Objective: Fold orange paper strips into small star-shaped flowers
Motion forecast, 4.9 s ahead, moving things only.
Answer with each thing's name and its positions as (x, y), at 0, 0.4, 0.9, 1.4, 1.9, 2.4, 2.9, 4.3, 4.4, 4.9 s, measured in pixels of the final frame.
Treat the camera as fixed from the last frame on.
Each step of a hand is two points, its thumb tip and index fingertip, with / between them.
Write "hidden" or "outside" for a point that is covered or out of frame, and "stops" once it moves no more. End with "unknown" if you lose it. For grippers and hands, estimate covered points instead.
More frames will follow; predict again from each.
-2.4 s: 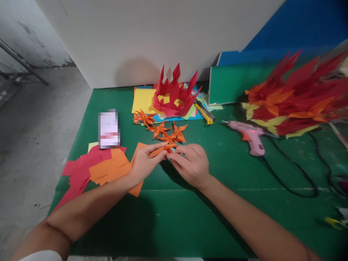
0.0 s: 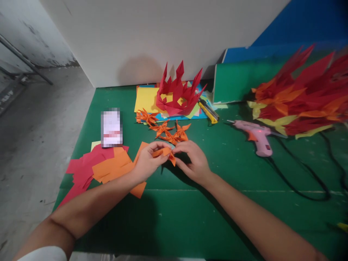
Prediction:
orange folded paper flower: (168, 153) (170, 155) (171, 158) (173, 159) (172, 157) (170, 153) (170, 154) (166, 151) stops
left hand: (174, 153)/(169, 149) (175, 155)/(169, 150) (175, 157)/(171, 155) (176, 161)/(173, 157) (175, 159)/(171, 154) (171, 155)/(167, 150) (174, 155)/(169, 151) (169, 150)/(154, 138) (167, 149)/(153, 137) (170, 151)/(156, 137)
right hand: (174, 157)/(173, 154) (175, 156)/(174, 155) (175, 157)/(176, 158) (177, 157)/(182, 162) (179, 155)/(179, 157) (175, 154)/(174, 149) (177, 154)/(176, 156) (173, 151)/(177, 148) (173, 151)/(176, 149) (171, 153)/(173, 157)

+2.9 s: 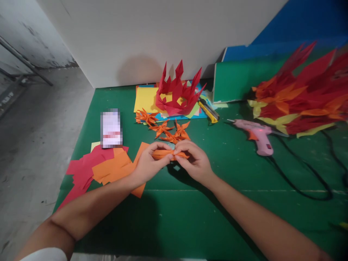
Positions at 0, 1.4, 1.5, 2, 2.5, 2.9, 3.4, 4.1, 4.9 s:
orange folded paper flower: (170, 154) (166, 151) (165, 150) (166, 152) (169, 148) (172, 149) (172, 148) (173, 151) (171, 152)
left hand: (174, 155)/(169, 151) (169, 150)/(154, 138) (167, 149)/(153, 137) (170, 151)/(156, 138) (172, 152)/(158, 140) (170, 154)/(173, 156) (170, 152)/(173, 152) (172, 153)/(162, 148) (169, 148)/(166, 153)
right hand: (177, 155)/(175, 156) (173, 151)/(176, 148) (173, 151)/(176, 149) (171, 154)/(173, 157) (173, 152)/(176, 158) (172, 156)/(178, 164) (172, 155)/(177, 164) (170, 157)/(172, 157) (174, 153)/(176, 149)

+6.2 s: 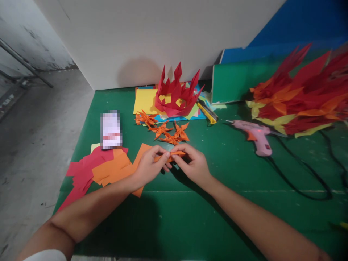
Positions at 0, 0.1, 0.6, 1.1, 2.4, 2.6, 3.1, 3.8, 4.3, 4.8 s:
orange folded paper flower: (171, 156) (171, 156) (170, 155) (169, 152) (169, 152) (168, 151) (166, 150) (169, 152) (168, 154) (169, 156)
left hand: (171, 152)/(167, 157) (172, 153)/(167, 157) (173, 154)/(168, 156) (169, 148)/(164, 151) (169, 152)/(170, 145) (167, 152)/(169, 144) (168, 150)/(168, 143) (170, 149)/(169, 146) (171, 153)/(169, 150) (172, 156)/(170, 150)
right hand: (173, 155)/(173, 154) (174, 154)/(173, 154) (174, 154)/(174, 152) (174, 154)/(176, 156) (171, 158)/(172, 154) (168, 161)/(171, 153) (167, 161)/(166, 151) (172, 156)/(173, 149) (173, 156)/(171, 153) (175, 155)/(173, 155)

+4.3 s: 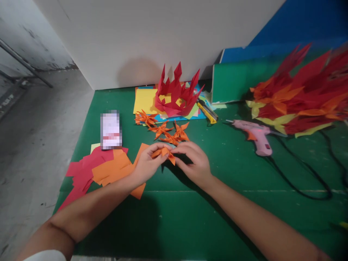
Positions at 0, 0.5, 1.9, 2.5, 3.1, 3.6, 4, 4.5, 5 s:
orange folded paper flower: (167, 154) (169, 156) (170, 159) (169, 159) (170, 161) (170, 155) (171, 155) (168, 155) (168, 153)
left hand: (171, 152)/(169, 149) (172, 156)/(169, 150) (175, 160)/(172, 157) (173, 158)/(171, 156) (173, 161)/(172, 159) (171, 159)/(168, 151) (171, 157)/(164, 150) (170, 156)/(165, 150) (172, 153)/(160, 145)
right hand: (173, 156)/(171, 153) (175, 155)/(173, 155) (175, 158)/(176, 159) (174, 158)/(174, 159) (175, 160)/(177, 162) (175, 156)/(177, 156) (174, 155)/(176, 158) (175, 157)/(171, 156) (176, 157)/(174, 159)

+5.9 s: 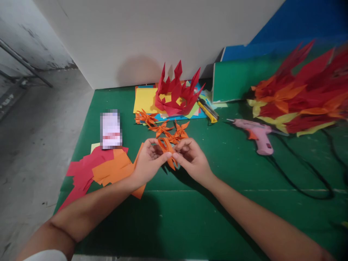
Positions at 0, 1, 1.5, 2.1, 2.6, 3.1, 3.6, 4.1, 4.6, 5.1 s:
orange folded paper flower: (170, 154) (168, 152) (169, 148) (169, 147) (168, 148) (168, 148) (169, 148) (170, 148) (172, 149) (173, 149)
left hand: (172, 153)/(159, 144) (173, 154)/(163, 145) (172, 154)/(167, 147) (170, 155)/(168, 150) (169, 156)/(168, 152) (169, 155)/(167, 149) (170, 154)/(167, 145) (173, 156)/(167, 146) (169, 151)/(171, 149) (172, 152)/(171, 149)
right hand: (173, 154)/(180, 150) (174, 153)/(173, 151) (174, 152)/(173, 152) (173, 152)/(174, 142) (171, 154)/(173, 143) (172, 153)/(177, 150) (175, 150)/(175, 151) (173, 154)/(175, 151) (177, 150)/(178, 152) (179, 152)/(179, 152)

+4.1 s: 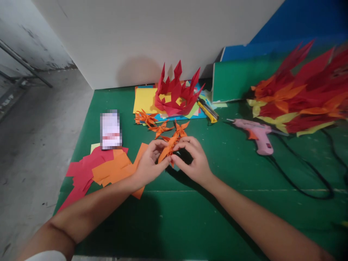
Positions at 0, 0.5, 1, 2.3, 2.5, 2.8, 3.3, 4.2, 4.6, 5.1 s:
orange folded paper flower: (170, 149) (172, 149) (173, 149) (175, 159) (175, 159) (175, 161) (176, 162) (171, 154) stops
pink hot glue gun: (259, 132) (259, 132) (259, 132) (259, 132) (259, 132) (259, 132) (259, 132) (259, 132) (263, 129) (268, 125)
left hand: (173, 157)/(167, 147) (169, 151)/(171, 149) (172, 153)/(171, 149) (171, 163)/(174, 155) (169, 162)/(172, 157) (170, 162)/(170, 164) (171, 164)/(175, 166) (172, 157)/(166, 151) (173, 157)/(169, 148) (170, 154)/(167, 147)
right hand: (173, 154)/(175, 151) (177, 151)/(178, 153) (179, 152)/(179, 152) (181, 157)/(180, 158) (181, 158)/(180, 159) (178, 160)/(178, 162) (179, 159)/(177, 162) (210, 134)/(210, 129) unknown

